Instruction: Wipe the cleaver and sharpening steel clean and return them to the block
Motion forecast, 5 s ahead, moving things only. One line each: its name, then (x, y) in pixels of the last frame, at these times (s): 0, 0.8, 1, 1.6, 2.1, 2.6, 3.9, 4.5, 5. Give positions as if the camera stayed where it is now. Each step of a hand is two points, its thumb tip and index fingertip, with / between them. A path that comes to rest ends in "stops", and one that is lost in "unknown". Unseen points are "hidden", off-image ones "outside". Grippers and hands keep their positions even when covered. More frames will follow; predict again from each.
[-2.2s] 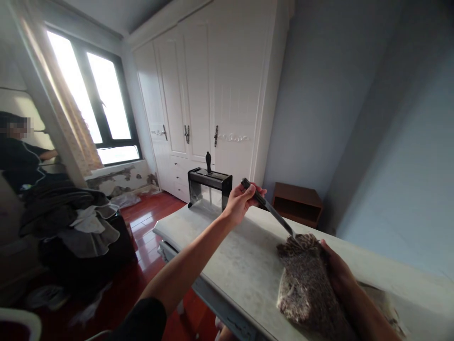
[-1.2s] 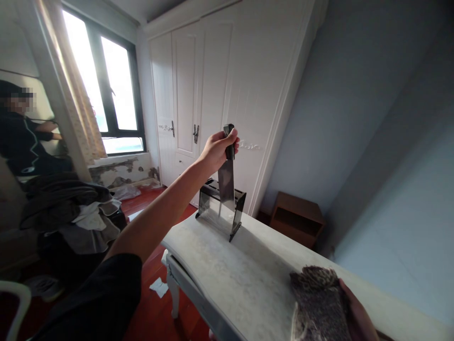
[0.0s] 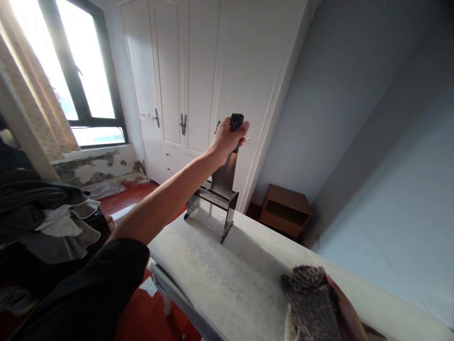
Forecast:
black-handled cleaver: (228, 165) (228, 167) (228, 168) (228, 176) (227, 192) stops
black-handled sharpening steel: (211, 205) (211, 205) (211, 205) (211, 205) (211, 205) (211, 205) (211, 205) (211, 205) (213, 195)
brown speckled cloth: (311, 307) (311, 311) (311, 311) (311, 312) (311, 313) (312, 315) (315, 327) stops
left hand: (251, 124)/(241, 127) (251, 127)/(242, 129) (252, 128)/(242, 128) (249, 138)/(241, 139) (243, 162)/(234, 164) (238, 177)/(231, 179) (216, 170)/(213, 165) (217, 177)/(213, 166) (221, 179)/(218, 176)
right hand: (319, 277)/(311, 272) (319, 278)/(310, 271) (319, 277)/(311, 270) (319, 278)/(311, 272) (321, 277)/(312, 272) (321, 277)/(311, 272) (339, 288)/(337, 286) (331, 284)/(326, 278) (332, 284)/(329, 278)

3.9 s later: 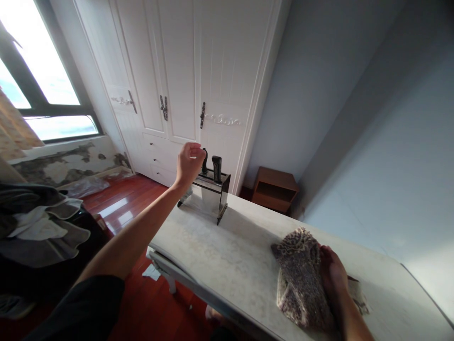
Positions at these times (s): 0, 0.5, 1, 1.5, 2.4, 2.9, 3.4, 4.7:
black-handled sharpening steel: (204, 180) (204, 180) (205, 178) (203, 169) (200, 115) (286, 160) (327, 215) (328, 255)
brown speckled cloth: (302, 280) (302, 280) (303, 281) (303, 280) (300, 278) (301, 281) hidden (318, 283)
left hand: (205, 153)/(201, 148) (207, 161)/(202, 150) (211, 162)/(207, 160) (209, 146)/(203, 145) (204, 56)/(196, 47) (268, 83)/(261, 81) (314, 213)/(308, 206) (310, 254)/(300, 268)
right hand: (321, 247)/(320, 246) (315, 245)/(311, 241) (315, 245)/(313, 241) (316, 244)/(313, 240) (315, 245)/(311, 239) (300, 246)/(297, 242) unknown

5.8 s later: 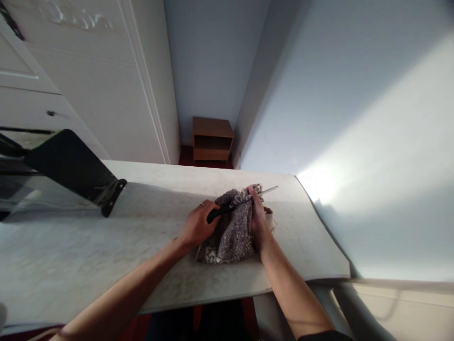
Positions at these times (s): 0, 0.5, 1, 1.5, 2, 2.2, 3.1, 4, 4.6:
black-handled sharpening steel: (243, 201) (242, 202) (239, 202) (239, 196) (232, 190) (229, 190) (218, 187) (214, 182) (209, 184)
brown speckled cloth: (231, 230) (231, 231) (230, 233) (228, 222) (230, 211) (230, 208) (233, 203) (235, 202) (232, 208)
left hand: (219, 216)/(219, 211) (222, 217)/(221, 211) (220, 215)/(219, 212) (212, 206)/(215, 204) (212, 195)/(209, 204) (210, 195)/(209, 199) (195, 188)/(197, 185) (189, 186)/(187, 181) (187, 187)/(184, 182)
right hand: (247, 188)/(238, 190) (246, 188)/(238, 188) (244, 188)/(236, 189) (244, 182)/(239, 184) (250, 173)/(247, 178) (252, 173)/(247, 176) (256, 175)/(250, 174) (265, 173)/(249, 169) (259, 174)/(246, 172)

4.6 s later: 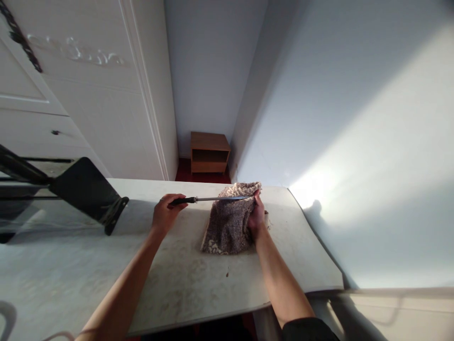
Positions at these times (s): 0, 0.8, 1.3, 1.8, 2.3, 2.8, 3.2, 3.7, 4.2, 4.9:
black-handled sharpening steel: (208, 199) (229, 203) (230, 204) (228, 206) (230, 209) (229, 209) (227, 205) (234, 212) (238, 219) (236, 216)
brown speckled cloth: (230, 222) (226, 230) (224, 235) (223, 237) (223, 239) (223, 240) (223, 240) (222, 245) stops
left hand: (187, 203)/(184, 198) (207, 210)/(202, 218) (208, 208)/(203, 217) (204, 209)/(200, 206) (203, 211)/(199, 208) (203, 211)/(198, 209) (202, 210)/(196, 207) (206, 213)/(202, 210) (211, 217)/(208, 213) (206, 215)/(204, 214)
right hand: (254, 189)/(242, 187) (246, 192)/(233, 192) (240, 192)/(226, 194) (239, 192)/(226, 195) (237, 195)/(227, 198) (236, 194)/(222, 196) (235, 195)/(220, 197) (234, 193)/(218, 197) (235, 193)/(222, 198) (230, 193)/(216, 199)

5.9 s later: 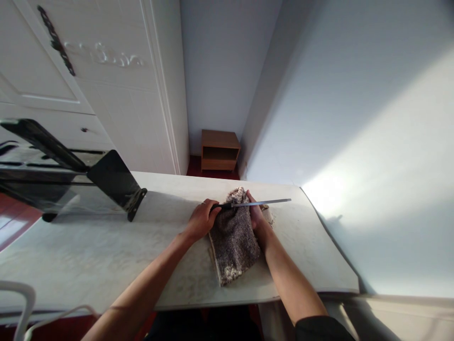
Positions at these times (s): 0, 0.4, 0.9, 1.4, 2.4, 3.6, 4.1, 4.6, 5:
black-handled sharpening steel: (247, 205) (247, 205) (248, 208) (247, 210) (242, 197) (228, 180) (252, 193) (254, 187) (249, 186)
left hand: (219, 208)/(220, 205) (218, 210)/(219, 205) (217, 213)/(216, 209) (218, 212)/(214, 208) (217, 204)/(213, 206) (219, 206)/(215, 206) (222, 214)/(226, 203) (226, 216)/(232, 202) (221, 213)/(226, 206)
right hand: (245, 190)/(232, 195) (245, 190)/(233, 195) (245, 191)/(230, 194) (245, 192)/(230, 195) (244, 191)/(231, 192) (233, 210)/(229, 206) (229, 212)/(230, 196) (237, 202)/(239, 194) (240, 200)/(242, 192)

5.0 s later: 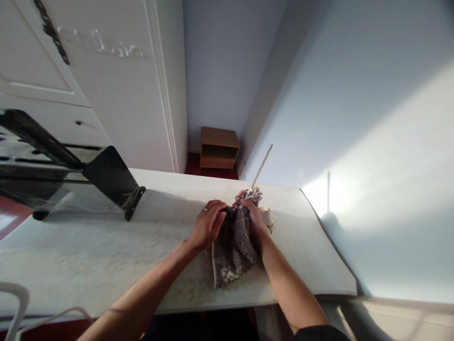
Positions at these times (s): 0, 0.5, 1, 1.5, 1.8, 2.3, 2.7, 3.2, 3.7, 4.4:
black-handled sharpening steel: (252, 188) (254, 189) (259, 190) (253, 193) (252, 191) (244, 190) (245, 190) (245, 189) (229, 187) (12, 241)
brown speckled cloth: (236, 242) (236, 246) (236, 247) (235, 249) (235, 251) (235, 251) (235, 252) (233, 249) stops
left hand: (222, 215)/(228, 207) (225, 219)/(232, 216) (218, 216)/(224, 210) (229, 216)/(230, 214) (231, 219)/(231, 221) (229, 223)/(224, 218) (226, 219)/(227, 208) (220, 209)/(223, 210) (196, 199)/(200, 199) unknown
right hand: (242, 201)/(243, 193) (245, 197)/(246, 205) (245, 200)/(243, 199) (237, 207)/(236, 202) (236, 210)/(234, 205) (234, 205)/(231, 201) (234, 204)/(231, 199) (238, 202)/(234, 195) (243, 198)/(238, 193) (240, 202)/(238, 200)

